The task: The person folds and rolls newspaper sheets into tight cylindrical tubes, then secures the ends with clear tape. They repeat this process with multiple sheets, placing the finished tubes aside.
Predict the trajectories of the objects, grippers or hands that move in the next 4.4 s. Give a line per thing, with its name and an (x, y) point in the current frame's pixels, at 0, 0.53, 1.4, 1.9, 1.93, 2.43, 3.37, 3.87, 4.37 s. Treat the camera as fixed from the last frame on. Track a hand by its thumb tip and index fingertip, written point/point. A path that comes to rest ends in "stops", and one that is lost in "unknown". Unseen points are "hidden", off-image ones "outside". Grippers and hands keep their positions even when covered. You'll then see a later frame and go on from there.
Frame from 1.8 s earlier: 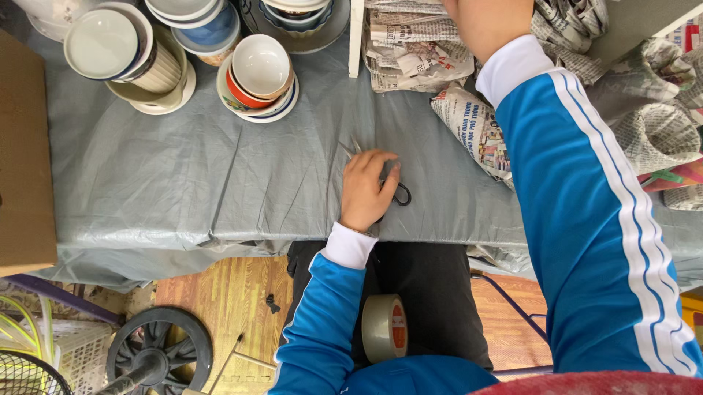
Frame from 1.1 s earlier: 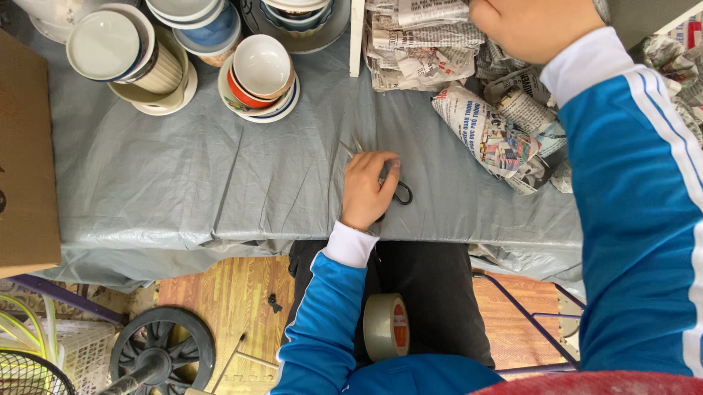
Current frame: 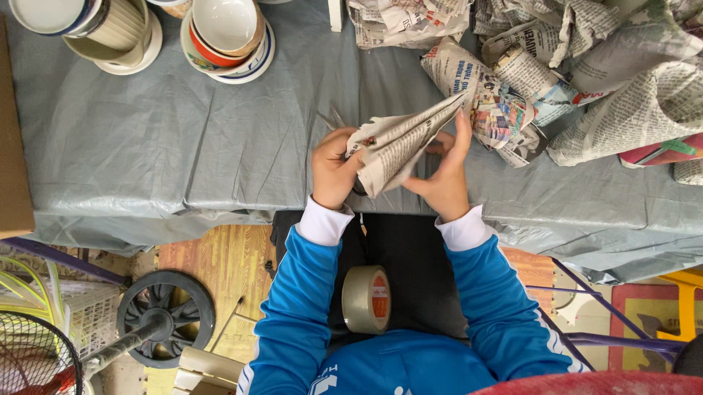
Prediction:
large newspaper sheet with red headline: (401, 140) (390, 85) (401, 148) (382, 150) (383, 150) (392, 145) (395, 150) (412, 165) (411, 158)
left hand: (368, 147)/(364, 139) (345, 138)/(352, 133) (376, 209)/(375, 208) (356, 194)/(337, 164) (360, 194)/(347, 163) (374, 197)/(388, 167) (345, 235)/(349, 227) (372, 249)/(367, 249) (393, 209)/(385, 163)
right hand: (397, 174)/(463, 109) (461, 159)/(497, 140) (416, 199)/(413, 183) (415, 217)/(437, 197) (410, 218)/(435, 196) (421, 179)/(414, 161) (524, 96)/(530, 104) (609, 47)/(634, 32) (443, 134)/(453, 98)

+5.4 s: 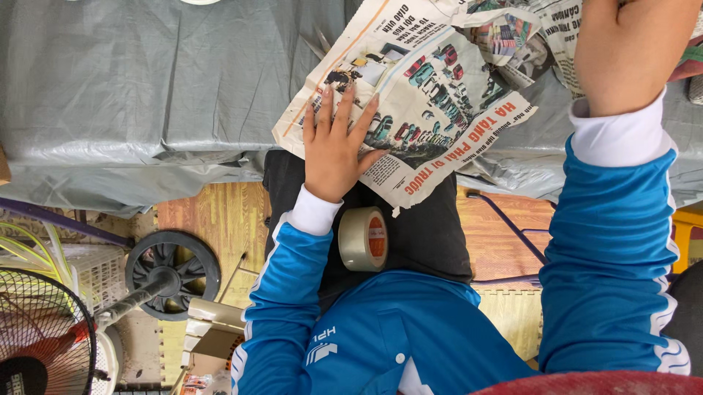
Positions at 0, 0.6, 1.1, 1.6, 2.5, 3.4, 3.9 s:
large newspaper sheet with red headline: (409, 104) (407, 104) (406, 110) (405, 101) (348, 94) stops
narrow folded newspaper strip: (566, 38) hidden hidden (560, 60) (370, 76) (405, 100) (424, 92)
left hand: (385, 151)/(375, 99) (385, 151)/(376, 100) (385, 151)/(375, 99) (383, 150)/(373, 99) (387, 149)/(372, 87) (378, 150)/(369, 142) (336, 155)/(334, 152)

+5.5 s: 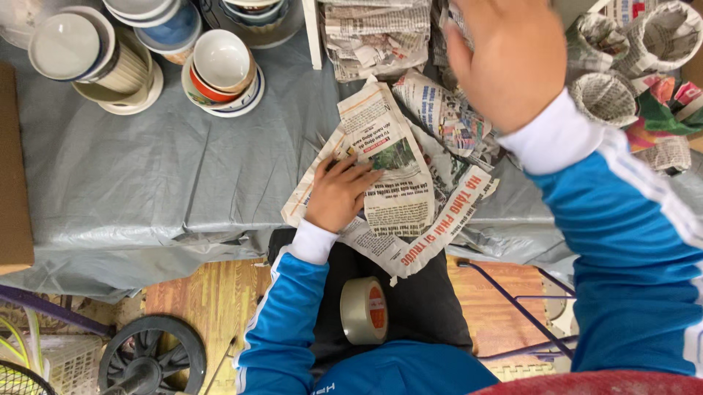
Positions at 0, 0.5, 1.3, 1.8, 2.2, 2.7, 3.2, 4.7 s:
large newspaper sheet with red headline: (428, 225) (431, 218) (407, 231) stops
small clear glass vial: hidden hidden (415, 187) (407, 195) (399, 194) (396, 202) hidden hidden
left hand: (364, 190)/(380, 171) (365, 191)/(384, 172) (380, 198)/(381, 159) (383, 220)/(394, 196) (383, 206)/(380, 183) (378, 225)/(375, 196) (371, 196)/(368, 192) (385, 196)/(378, 185)

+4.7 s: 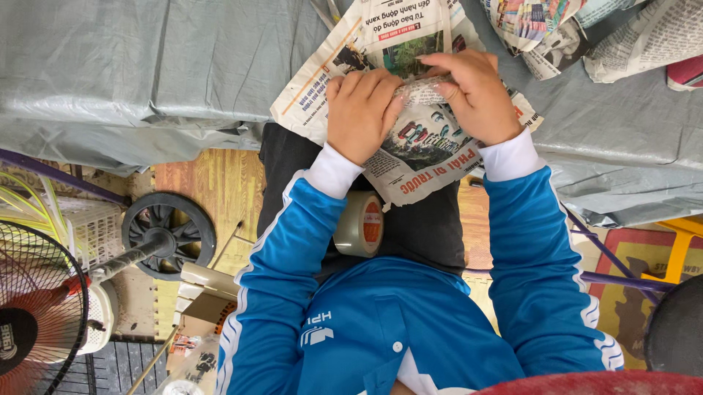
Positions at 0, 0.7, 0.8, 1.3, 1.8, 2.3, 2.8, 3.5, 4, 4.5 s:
left hand: (404, 98)/(397, 82) (405, 81)/(395, 80) (406, 86)/(393, 81) (406, 117)/(395, 83) (400, 111)/(390, 78) (396, 113)/(389, 75) (397, 119)/(393, 80) (396, 103)/(395, 71) (392, 106)/(392, 62) (381, 95)/(349, 37)
right hand: (438, 88)/(428, 68) (429, 83)/(447, 68) (432, 95)/(445, 68) (441, 104)/(441, 73) (441, 86)/(454, 67) (436, 103)/(451, 59) (443, 98)/(448, 65) (440, 105)/(447, 62) (440, 99)/(447, 64) (436, 93)/(451, 58)

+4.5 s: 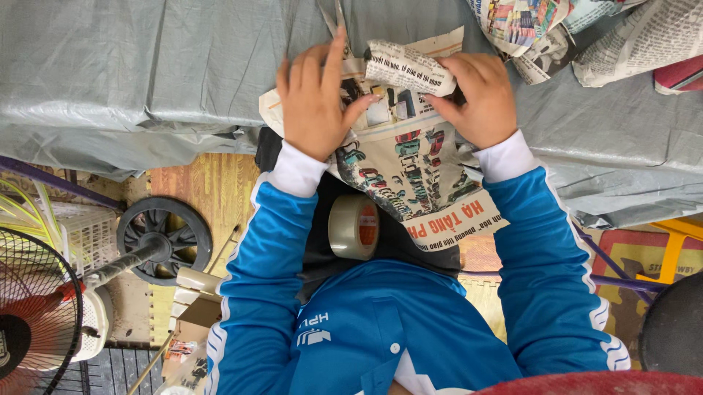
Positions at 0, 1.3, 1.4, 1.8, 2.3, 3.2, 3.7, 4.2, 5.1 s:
large newspaper sheet with red headline: (401, 154) (325, 56) (327, 48) stops
narrow folded newspaper strip: (410, 70) (425, 127) (425, 128) (425, 117) (415, 126) (419, 101) (419, 92) (429, 91) (411, 93)
left hand: (376, 100)/(344, 43) (397, 110)/(422, 75) (396, 107)/(415, 79) (401, 88)/(408, 70) (395, 112)/(404, 102) (401, 88)/(406, 81) (405, 70)/(412, 65) (416, 87)/(421, 68) (415, 101)/(409, 79)
right hand: (430, 97)/(444, 63) (436, 142)/(448, 108) (431, 145)/(445, 108) (437, 111)/(439, 94) (413, 146)/(420, 114) (416, 110)/(431, 84) (432, 77)/(441, 80) (448, 50)/(443, 63) (422, 86)/(426, 76)

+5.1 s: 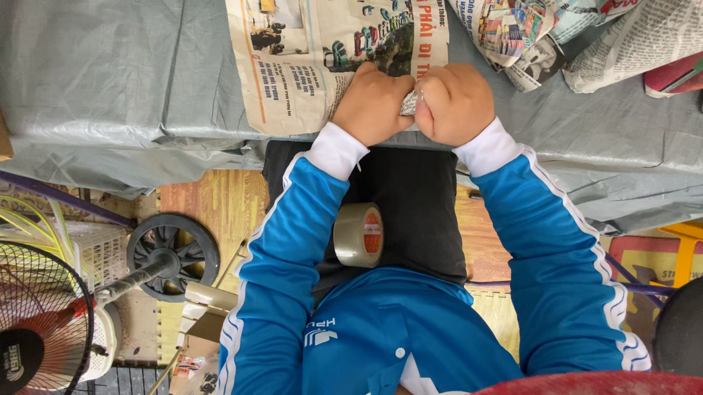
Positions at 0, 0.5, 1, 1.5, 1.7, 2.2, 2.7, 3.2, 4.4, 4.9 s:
large newspaper sheet with red headline: (332, 46) (332, 46) (332, 46) (352, 11) (341, 6) outside (338, 11) (342, 16) (281, 17) (278, 2)
narrow folded newspaper strip: (410, 104) (413, 94) (431, 98) (553, 129) (621, 121) (615, 95) stops
left hand: (414, 113)/(408, 92) (410, 100)/(405, 81) (405, 104)/(414, 90) (400, 133)/(384, 46) (374, 114)/(352, 48) (364, 110)/(346, 56) (354, 110)/(359, 68) (386, 127)/(391, 91) (279, 96)/(285, 59) (297, 103)/(299, 65)
right hand: (421, 98)/(423, 88) (423, 78)/(430, 74) (434, 92)/(440, 91) (595, 140)/(579, 141) (654, 139)/(635, 139) (623, 88)/(631, 95) (597, 118)/(629, 109) (427, 134)/(414, 105) outside unknown

